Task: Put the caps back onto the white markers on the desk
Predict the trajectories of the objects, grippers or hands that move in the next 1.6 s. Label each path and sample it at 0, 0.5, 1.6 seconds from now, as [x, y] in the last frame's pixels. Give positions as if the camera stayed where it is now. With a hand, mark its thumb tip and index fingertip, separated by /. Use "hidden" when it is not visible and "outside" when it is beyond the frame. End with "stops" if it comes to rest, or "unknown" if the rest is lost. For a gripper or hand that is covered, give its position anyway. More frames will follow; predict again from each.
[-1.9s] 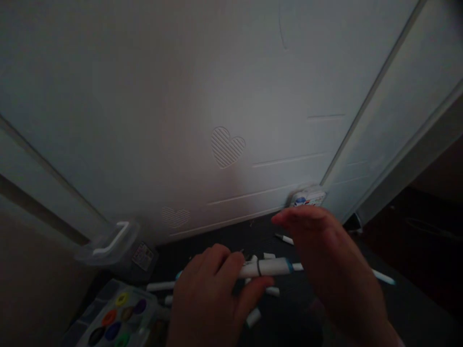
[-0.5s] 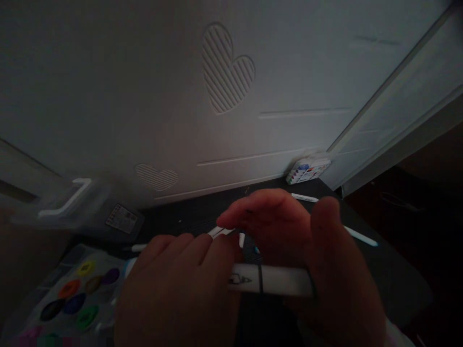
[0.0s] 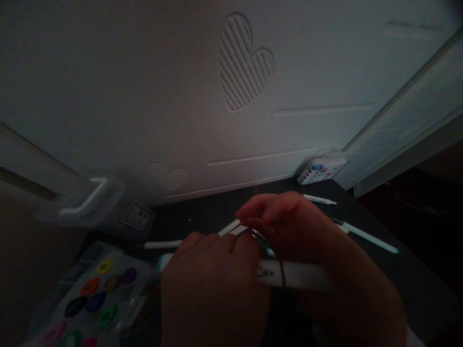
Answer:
white marker with light blue ends: [250, 271] [250, 268] [253, 244]
left hand: [235, 259]/[247, 262] [239, 257]/[251, 265] [242, 230]/[242, 247]
right hand: [293, 217]/[266, 224] [282, 215]/[277, 231] [295, 201]/[281, 205]

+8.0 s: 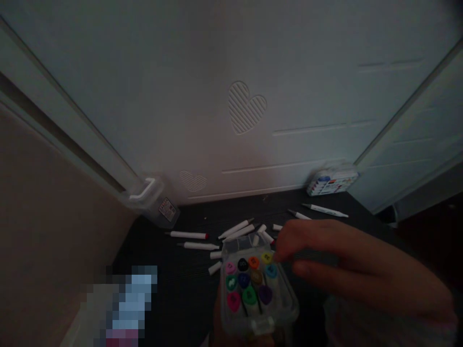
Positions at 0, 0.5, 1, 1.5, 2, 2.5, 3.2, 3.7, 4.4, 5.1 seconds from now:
white marker with light blue ends: [271, 272] [262, 256] [163, 257] [159, 251] [155, 242] stops
clear plastic case of colored markers: [255, 292] [248, 285] [155, 294] [150, 276] [149, 265] [154, 257] stops
white marker with red end: [300, 216] [300, 216] [300, 216] [300, 216] [300, 216] [300, 216] [300, 216] [307, 211] [319, 202] [268, 262]
left hand: [244, 277]/[241, 260] [251, 320]/[236, 267] [168, 299]/[158, 289] [166, 283]/[152, 267] [167, 274]/[155, 260] [212, 295]/[196, 275] [278, 243]/[277, 228] [246, 272]/[249, 261] [251, 283]/[254, 267] [246, 288]/[247, 305]
right hand: [298, 273]/[278, 270] [284, 283]/[276, 291] [293, 238]/[274, 229] [285, 239]/[266, 225] [282, 227]/[266, 211] [274, 215]/[262, 205] [222, 235]/[222, 233] [299, 199]/[292, 194] [316, 205]/[316, 205] [260, 256]/[255, 267]

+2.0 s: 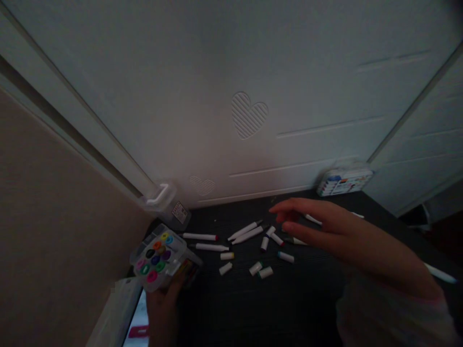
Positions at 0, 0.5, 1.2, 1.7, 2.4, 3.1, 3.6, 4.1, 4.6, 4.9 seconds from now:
white marker with red end: [313, 219] [313, 219] [313, 219] [319, 213] [330, 202] [275, 263] [275, 268] [274, 266] [266, 263] [267, 265]
left hand: [180, 271]/[170, 258] [222, 293]/[207, 273] [286, 243]/[284, 229] [255, 273]/[258, 262] [260, 283]/[262, 267] [254, 287]/[256, 304] [255, 290]/[256, 306] [258, 285]/[259, 295] [250, 283]/[252, 279] [249, 285]/[250, 278]
right hand: [284, 226]/[270, 212] [277, 215]/[266, 206] [228, 234]/[230, 233] [304, 199]/[297, 195] [325, 205]/[325, 205] [267, 255]/[263, 266] [258, 264]/[264, 274] [259, 262]/[262, 267] [262, 265]/[261, 260] [264, 270]/[262, 262]

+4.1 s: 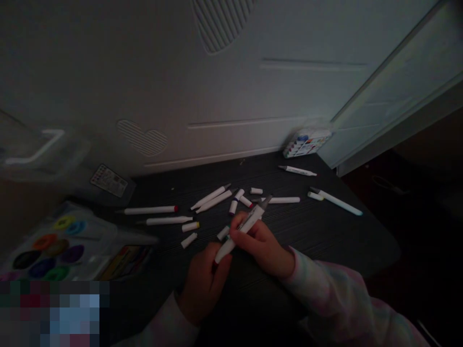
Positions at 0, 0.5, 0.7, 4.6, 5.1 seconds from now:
white marker with red end: [243, 229] [237, 229] [237, 231] [283, 186] [283, 186]
left hand: [228, 253]/[228, 261] [219, 254]/[220, 247] [217, 256]/[218, 247] unknown
right hand: [230, 232]/[233, 235] [235, 234]/[232, 228] [238, 239]/[233, 230] [265, 191]/[262, 181] [267, 190]/[263, 183]

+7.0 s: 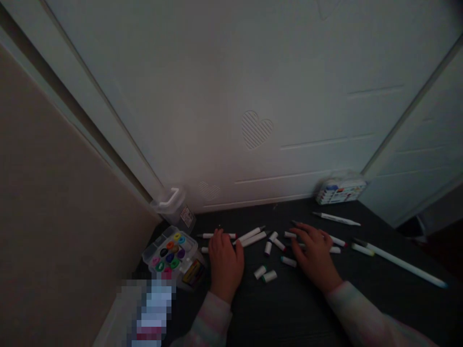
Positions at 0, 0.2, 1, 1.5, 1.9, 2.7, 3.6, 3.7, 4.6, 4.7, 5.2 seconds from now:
white marker with crimson end: [217, 235] [217, 235] [222, 234] [242, 227] [267, 240] [311, 210] [316, 216] [317, 216] [315, 220] [318, 221] [326, 220]
white cap with pink end: [268, 249] [268, 249] [268, 249] [268, 249] [268, 249] [268, 249] [268, 249] [268, 249] [260, 239] [261, 238] [260, 242]
left hand: [235, 242]/[230, 238] [227, 244]/[226, 234] [224, 240]/[228, 232] [237, 233]/[244, 227] [264, 253]/[274, 251] [293, 281]/[296, 266] [272, 270]/[278, 254] [270, 269]/[277, 255] [262, 260]/[269, 250] [265, 259]/[270, 249] [240, 269]/[235, 253]
right hand: [293, 239]/[289, 232] [293, 240]/[289, 232] [298, 237]/[294, 231] [301, 235]/[296, 230] [283, 268]/[272, 251] [313, 227]/[301, 226] [298, 239]/[298, 236] [299, 239]/[298, 236] [297, 244]/[295, 241] [299, 243]/[298, 239] [305, 239]/[307, 236]

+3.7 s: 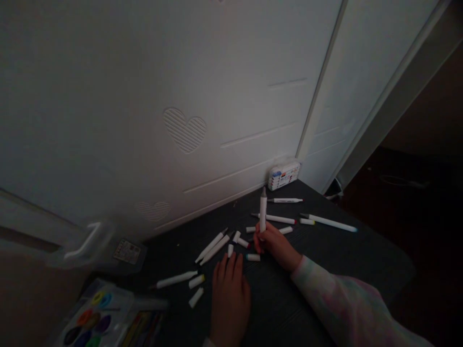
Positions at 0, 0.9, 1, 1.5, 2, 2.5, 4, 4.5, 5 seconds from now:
white cap with gray end: [196, 297] [196, 297] [196, 297] [196, 297] [199, 294] [201, 287] [202, 283] hidden hidden
left hand: [238, 277]/[242, 258] [229, 269]/[235, 255] [231, 269]/[235, 254] [203, 296]/[195, 279] [197, 302]/[197, 284] [199, 296]/[201, 281] [204, 285]/[188, 269] [225, 280]/[212, 258] [226, 273]/[216, 258]

